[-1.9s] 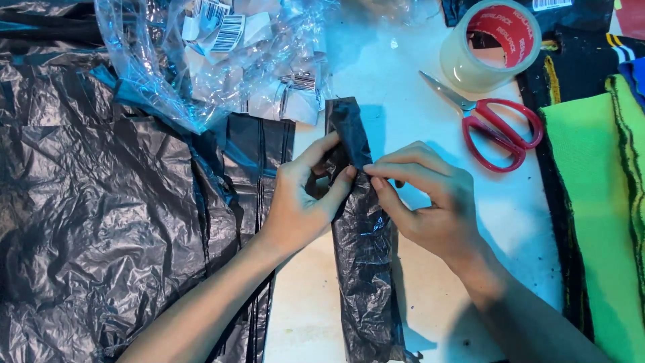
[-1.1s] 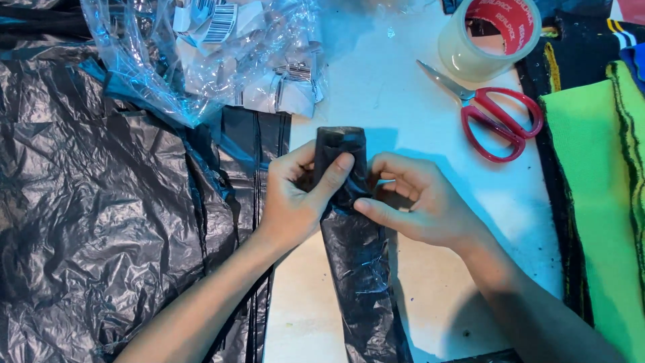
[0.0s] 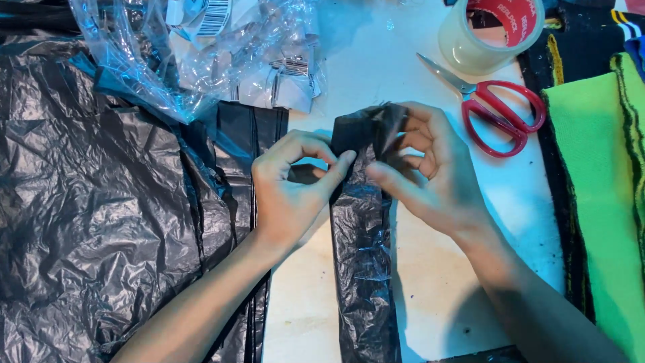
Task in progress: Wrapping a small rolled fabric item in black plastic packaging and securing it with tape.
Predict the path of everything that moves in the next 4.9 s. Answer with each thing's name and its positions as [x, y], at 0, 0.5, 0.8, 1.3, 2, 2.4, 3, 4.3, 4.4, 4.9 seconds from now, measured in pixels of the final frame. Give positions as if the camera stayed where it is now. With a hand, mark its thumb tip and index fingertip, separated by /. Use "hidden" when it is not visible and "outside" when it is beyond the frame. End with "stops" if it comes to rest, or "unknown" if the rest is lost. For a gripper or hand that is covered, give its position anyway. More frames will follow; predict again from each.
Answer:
black plastic-wrapped package: [363, 240] [364, 234] [362, 227] [339, 142] [305, 105] [317, 129] [366, 177] [380, 208] [380, 209] [367, 227]
left hand: [350, 153]/[335, 161] [342, 148]/[342, 138] [335, 146]/[338, 140] [290, 134]/[284, 110] [348, 177]/[317, 129] [306, 148]/[298, 104] [365, 198]/[366, 160] [382, 221]/[367, 137] [381, 218]/[369, 138] [365, 203]/[345, 145]
right hand: [371, 172]/[393, 114] [387, 146]/[398, 123] [365, 181]/[376, 131] [357, 207]/[369, 175] [361, 199]/[361, 145] [347, 220]/[369, 225] [408, 155]/[427, 177] [443, 144]/[406, 110] [432, 142]/[403, 111] [398, 185]/[388, 162]

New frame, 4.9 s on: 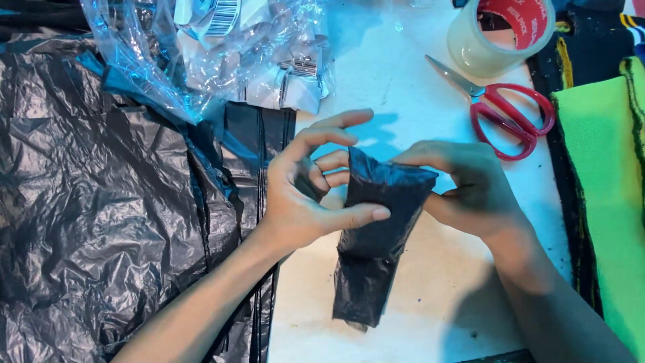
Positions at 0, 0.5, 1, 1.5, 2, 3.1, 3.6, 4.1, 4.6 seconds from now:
black plastic-wrapped package: [377, 230] [359, 204] [360, 214] [358, 211] [366, 221] [369, 237] stops
left hand: [376, 206]/[357, 147] [393, 210]/[352, 141] [352, 172]/[361, 134] [332, 137]/[322, 135] [356, 152]/[323, 133] [360, 160]/[361, 139] [370, 168]/[362, 134] [347, 159]/[356, 139] [352, 152]/[337, 108]
right hand: [407, 188]/[397, 165] [397, 166]/[410, 160] [396, 169]/[382, 163] [419, 162]/[412, 106] [385, 168]/[385, 139] [370, 181]/[387, 153] [377, 168]/[395, 142] [376, 176]/[366, 150] [378, 175]/[387, 139]

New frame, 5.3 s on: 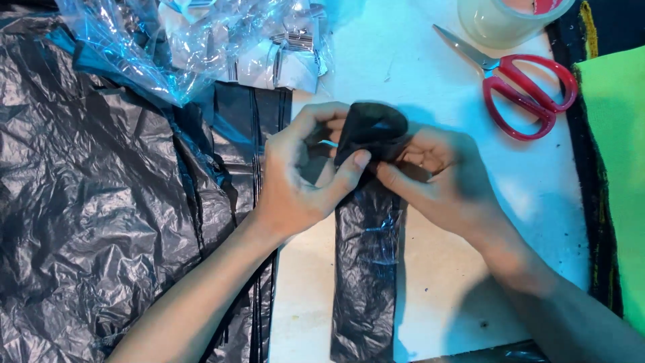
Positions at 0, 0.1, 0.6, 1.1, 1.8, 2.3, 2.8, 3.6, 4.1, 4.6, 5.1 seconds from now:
black plastic-wrapped package: [369, 232] [369, 230] [368, 219] [368, 221] [372, 215] [377, 216] [381, 212] [381, 213] [382, 222] [389, 224] [394, 219]
left hand: [361, 155]/[352, 118] [357, 150]/[355, 125] [345, 144]/[363, 133] [354, 137]/[365, 126] [388, 177]/[352, 157] [400, 192]/[381, 161] [405, 213]/[414, 184] [406, 224]/[416, 188] [405, 245]/[421, 191] [413, 245]/[410, 186] [422, 274]/[397, 229]
right hand: [375, 171]/[373, 156] [377, 165]/[375, 148] [400, 134]/[397, 93] [402, 125]/[415, 90] [392, 138]/[429, 104] [401, 125]/[411, 109] [406, 120]/[437, 113] [400, 127]/[428, 87] [400, 124]/[424, 72] [413, 128]/[421, 126] [423, 127]/[437, 116]

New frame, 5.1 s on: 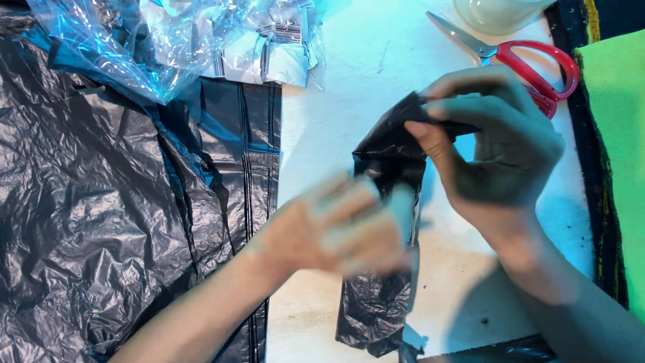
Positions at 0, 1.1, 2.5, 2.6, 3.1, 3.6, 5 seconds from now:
black plastic-wrapped package: [385, 217] [383, 214] [377, 179] [372, 160] [337, 166] [338, 137] [329, 149]
left hand: [414, 273]/[389, 227] [402, 247]/[364, 198] [357, 147]/[348, 143] [343, 134]/[342, 129] [338, 145]/[333, 110] [332, 147]/[309, 93] [341, 161]/[339, 119]
right hand: [413, 119]/[427, 107] [381, 229]/[382, 199] [378, 167]/[401, 93] [372, 174]/[391, 84] [371, 203]/[372, 117] [391, 157]/[402, 109] [371, 184]/[430, 203]

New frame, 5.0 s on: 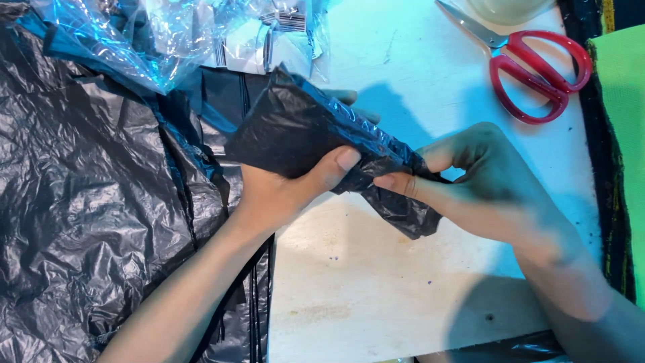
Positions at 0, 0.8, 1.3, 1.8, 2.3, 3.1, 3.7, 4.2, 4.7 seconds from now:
black plastic-wrapped package: [338, 141] [338, 126] [353, 127] [362, 117] [383, 174] [383, 186] [394, 209] [393, 193] [387, 184]
left hand: [352, 154]/[350, 110] [355, 144]/[314, 92] [377, 152]/[373, 130] [337, 145]/[358, 91] [369, 171]/[394, 105] [381, 176]/[382, 98] [366, 146]/[375, 118] [359, 124]/[356, 103] [353, 111]/[351, 86]
right hand: [380, 178]/[441, 198] [378, 164]/[398, 160] [383, 167]/[403, 98] [443, 181]/[434, 82] [418, 129]/[419, 100] [405, 131]/[423, 81] [414, 123]/[417, 107] [391, 115]/[422, 90] [379, 97]/[400, 85]

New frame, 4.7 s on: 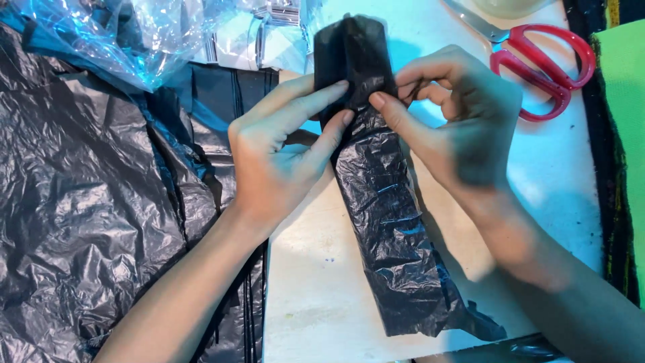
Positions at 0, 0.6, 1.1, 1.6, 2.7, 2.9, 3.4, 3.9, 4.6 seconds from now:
black plastic-wrapped package: [381, 187] [374, 200] [373, 212] [378, 205] stops
left hand: [346, 111]/[343, 84] [328, 101]/[321, 71] [345, 112]/[288, 103] [343, 107]/[305, 113] [358, 124]/[362, 90] [349, 115]/[349, 100] [347, 112]/[345, 89] [338, 107]/[340, 90] [382, 172]/[383, 144]
right hand: [373, 95]/[394, 83] [365, 119]/[348, 105] [358, 141]/[370, 95] [364, 111]/[388, 83] [371, 99]/[376, 68] [369, 101]/[381, 69] [369, 105]/[361, 76] [370, 115]/[359, 96] [388, 116]/[402, 81]

